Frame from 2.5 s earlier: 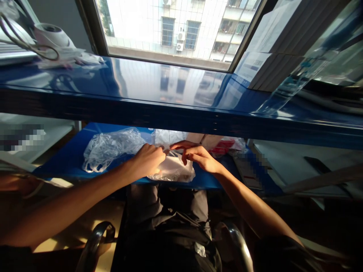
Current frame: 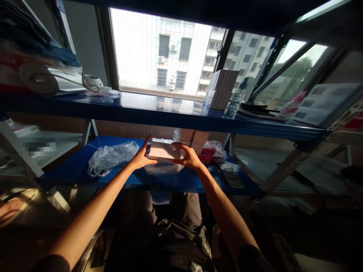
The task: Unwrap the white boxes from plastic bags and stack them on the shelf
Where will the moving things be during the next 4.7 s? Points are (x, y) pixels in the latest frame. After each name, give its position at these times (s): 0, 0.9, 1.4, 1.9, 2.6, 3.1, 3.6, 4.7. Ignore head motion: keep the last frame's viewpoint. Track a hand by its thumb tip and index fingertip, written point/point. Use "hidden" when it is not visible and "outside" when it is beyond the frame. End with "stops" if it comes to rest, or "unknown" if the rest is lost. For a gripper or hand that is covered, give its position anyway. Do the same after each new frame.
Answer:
bundle of white boxes: (165, 151) (190, 153) (216, 81) (213, 89) (232, 56) stops
clear plastic bag: (163, 167) (163, 167) (163, 167) (163, 167) (163, 167) (163, 167) (163, 167) (162, 144)
right hand: (172, 161)/(172, 145) (218, 177)/(216, 145) (221, 72)/(228, 74) (210, 92)/(213, 80) (234, 52)/(236, 44) (235, 53)/(237, 42) (225, 47)/(222, 41) (183, 148)/(179, 141)

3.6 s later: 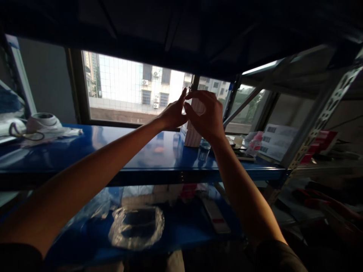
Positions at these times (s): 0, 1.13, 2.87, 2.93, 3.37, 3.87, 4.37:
clear plastic bag: (137, 227) (130, 196) (68, 205) (71, 207) (76, 209) (70, 211) (70, 214)
left hand: (195, 114)/(191, 90) (102, 198)/(107, 191) (65, 210)/(65, 193) (65, 208)/(67, 193) (72, 221)/(79, 201) (70, 215)/(76, 200) (115, 194)/(122, 190)
right hand: (185, 105)/(182, 98) (158, 196)/(153, 186) (91, 195)/(89, 185) (92, 196)/(90, 187) (82, 213)/(85, 196) (85, 204)/(86, 196) (123, 198)/(128, 186)

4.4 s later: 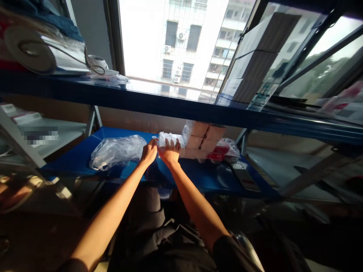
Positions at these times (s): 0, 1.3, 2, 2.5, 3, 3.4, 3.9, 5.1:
bundle of white boxes: (170, 141) (176, 169) (174, 173) (175, 168) (175, 168) (176, 167) (175, 149) (220, 144)
clear plastic bag: (170, 140) (179, 168) (178, 179) (178, 174) (176, 172) stops
left hand: (156, 141)/(160, 139) (172, 169)/(168, 169) (172, 167)/(167, 175) (163, 180)/(167, 157) (167, 181)/(170, 159) (167, 178)/(167, 146) (169, 161)/(163, 136) (203, 162)/(242, 100)
right hand: (161, 146)/(164, 138) (187, 169)/(185, 168) (186, 177)/(179, 177) (193, 180)/(189, 162) (188, 186)/(185, 165) (188, 181)/(185, 157) (187, 162)/(187, 142) (268, 174)/(323, 121)

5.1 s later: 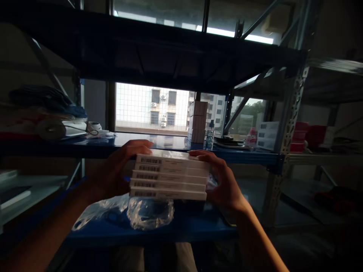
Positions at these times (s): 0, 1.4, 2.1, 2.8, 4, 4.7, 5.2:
bundle of white boxes: (169, 176) (187, 134) stops
clear plastic bag: (150, 213) (150, 213) (150, 213) (148, 220) (149, 242) (104, 190) (100, 199)
left hand: (149, 186)/(152, 154) (183, 143)/(182, 124) (174, 152)/(177, 141) (138, 214)/(135, 214) (147, 222)/(140, 227) (102, 182)/(101, 168) (98, 200)/(105, 191)
right hand: (189, 190)/(195, 158) (187, 136)/(188, 129) (168, 143)/(166, 138) (164, 215)/(166, 212) (160, 206)/(162, 210) (121, 178)/(118, 174) (110, 194)/(107, 191)

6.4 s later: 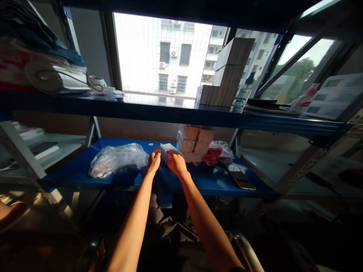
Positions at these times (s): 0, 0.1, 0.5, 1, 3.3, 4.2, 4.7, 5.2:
bundle of white boxes: (167, 154) (169, 160) (172, 169) (172, 174) (170, 171) (171, 153) (170, 142) (188, 154)
clear plastic bag: (167, 152) (169, 158) (172, 166) (172, 172) (166, 168) stops
right hand: (171, 160)/(166, 153) (173, 164)/(169, 159) (180, 163)/(181, 157) (179, 166)/(178, 168) (187, 183)/(183, 169) (177, 163)/(176, 143) (180, 152)/(184, 131) (213, 164)/(204, 132)

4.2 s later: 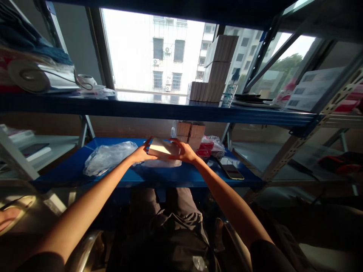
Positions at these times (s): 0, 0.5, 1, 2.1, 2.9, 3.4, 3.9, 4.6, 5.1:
bundle of white boxes: (164, 150) (163, 138) (176, 148) (198, 75) (202, 76) (204, 73) stops
left hand: (157, 159)/(156, 140) (158, 150)/(151, 132) (161, 147)/(161, 128) (199, 77)/(198, 61) (199, 83)/(195, 66) (180, 128)/(189, 127) unknown
right hand: (170, 159)/(169, 140) (172, 148)/(175, 128) (195, 154)/(189, 127) (190, 67)/(200, 65) (205, 72)/(204, 58) (210, 105)/(198, 106) (176, 160)/(179, 164) (180, 168)/(175, 165) (181, 171)/(174, 159)

